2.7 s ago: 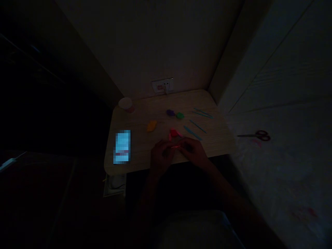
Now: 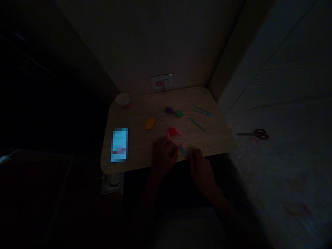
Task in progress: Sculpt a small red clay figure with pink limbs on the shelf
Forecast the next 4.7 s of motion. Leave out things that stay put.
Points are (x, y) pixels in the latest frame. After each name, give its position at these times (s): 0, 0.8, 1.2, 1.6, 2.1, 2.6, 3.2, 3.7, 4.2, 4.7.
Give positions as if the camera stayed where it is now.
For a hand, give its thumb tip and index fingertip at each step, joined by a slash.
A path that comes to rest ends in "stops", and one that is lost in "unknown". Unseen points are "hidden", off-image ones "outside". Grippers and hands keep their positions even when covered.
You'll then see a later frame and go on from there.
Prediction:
teal sculpting knife: (186, 154) (186, 153) (188, 151) (183, 153) (183, 153) (185, 151) (187, 148) (185, 146) (186, 150) (183, 148)
right hand: (191, 155)/(189, 156) (189, 156)/(188, 157) (190, 156)/(189, 157) (187, 155)/(187, 158) (187, 154)/(185, 156) (189, 152)/(187, 155) (192, 152)/(190, 154) (189, 150)/(186, 150) stops

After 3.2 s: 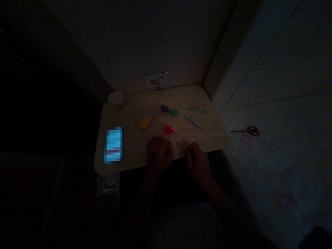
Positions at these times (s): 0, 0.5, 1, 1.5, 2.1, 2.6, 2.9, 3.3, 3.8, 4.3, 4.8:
teal sculpting knife: (183, 146) (180, 144) (181, 148) (178, 146) (176, 147) (177, 148) (177, 146) (177, 146) (177, 147) (185, 138) (184, 142)
right hand: (188, 150)/(186, 152) (184, 148)/(182, 148) (182, 148)/(182, 147) (182, 147)/(181, 148) (182, 147)/(179, 150) (182, 147)/(180, 150) (183, 147)/(179, 148) (183, 147)/(180, 149) (182, 148)/(179, 150) (191, 141)/(187, 141) (189, 143)/(185, 143)

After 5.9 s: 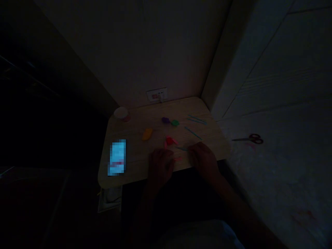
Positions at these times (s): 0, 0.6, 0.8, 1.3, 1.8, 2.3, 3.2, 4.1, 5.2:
teal sculpting knife: (186, 149) (193, 161) (191, 163) (184, 164) (180, 165) (186, 163) (189, 162) (190, 161) (186, 157)
left hand: (174, 159)/(173, 155) (176, 160)/(175, 160) (176, 160)/(172, 161) (174, 165)/(177, 160) (173, 168)/(178, 160) (171, 166)/(174, 161) (177, 156)/(178, 156) (175, 160)/(178, 156) (174, 161)/(180, 157)
right hand: (191, 151)/(187, 152) (198, 164)/(196, 163) (196, 166)/(195, 167) (188, 169)/(188, 171) (185, 171)/(184, 173) (190, 168)/(189, 170) (195, 164)/(193, 166) (196, 162)/(194, 163) (190, 158)/(188, 159)

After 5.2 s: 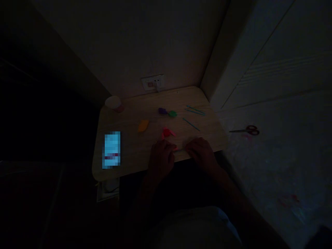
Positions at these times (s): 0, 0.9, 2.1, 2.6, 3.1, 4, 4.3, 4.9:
teal sculpting knife: (183, 149) (187, 145) (191, 145) (186, 148) (188, 151) (186, 154) (185, 154) (184, 148)
pink clay strip: (175, 150) (172, 149) (174, 148) (177, 153) (177, 155) (176, 157) stops
left hand: (171, 153)/(177, 148) (172, 152)/(175, 147) (173, 151)/(172, 151) (174, 156)/(174, 155) (175, 156)/(175, 155) (176, 158)/(175, 159) (176, 158)/(175, 158) (176, 157)/(176, 156)
right hand: (187, 149)/(185, 150) (194, 147)/(192, 147) (189, 149)/(189, 146) (178, 154)/(177, 154) (177, 156)/(177, 155) (177, 157)/(176, 156) (176, 159)/(174, 157) (174, 156)/(177, 157)

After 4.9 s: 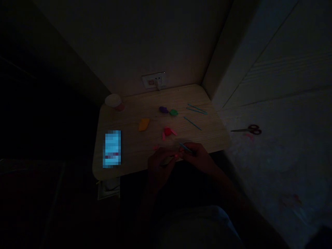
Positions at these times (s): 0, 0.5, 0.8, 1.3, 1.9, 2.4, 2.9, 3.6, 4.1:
teal sculpting knife: (186, 148) (186, 148) (187, 148) (187, 151) (186, 149) (186, 144) (185, 135) (181, 133) (185, 130)
pink clay strip: (176, 156) (177, 156) (177, 156) (179, 157) (178, 156) (174, 152) (174, 147) stops
left hand: (178, 156)/(178, 155) (177, 156)/(177, 156) (177, 158)/(177, 157) (179, 160)/(177, 159) (177, 159)/(175, 159) (175, 154)/(173, 153) (170, 149)/(170, 145) (174, 133)/(176, 131) (176, 130)/(175, 130)
right hand: (176, 155)/(179, 156) (176, 154)/(178, 156) (176, 154)/(179, 157) (176, 159)/(178, 159) (175, 156)/(179, 159) (182, 146)/(182, 148) (186, 137)/(185, 139) (177, 134)/(176, 132) (178, 130)/(177, 129)

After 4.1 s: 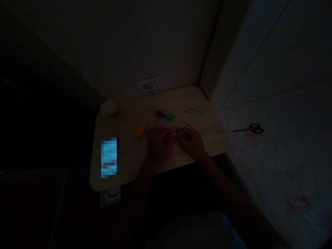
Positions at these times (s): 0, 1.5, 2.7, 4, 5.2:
right hand: (176, 135)/(175, 133) (183, 133)/(184, 142) (181, 134)/(181, 142) (181, 136)/(181, 140) (180, 136)/(182, 138)

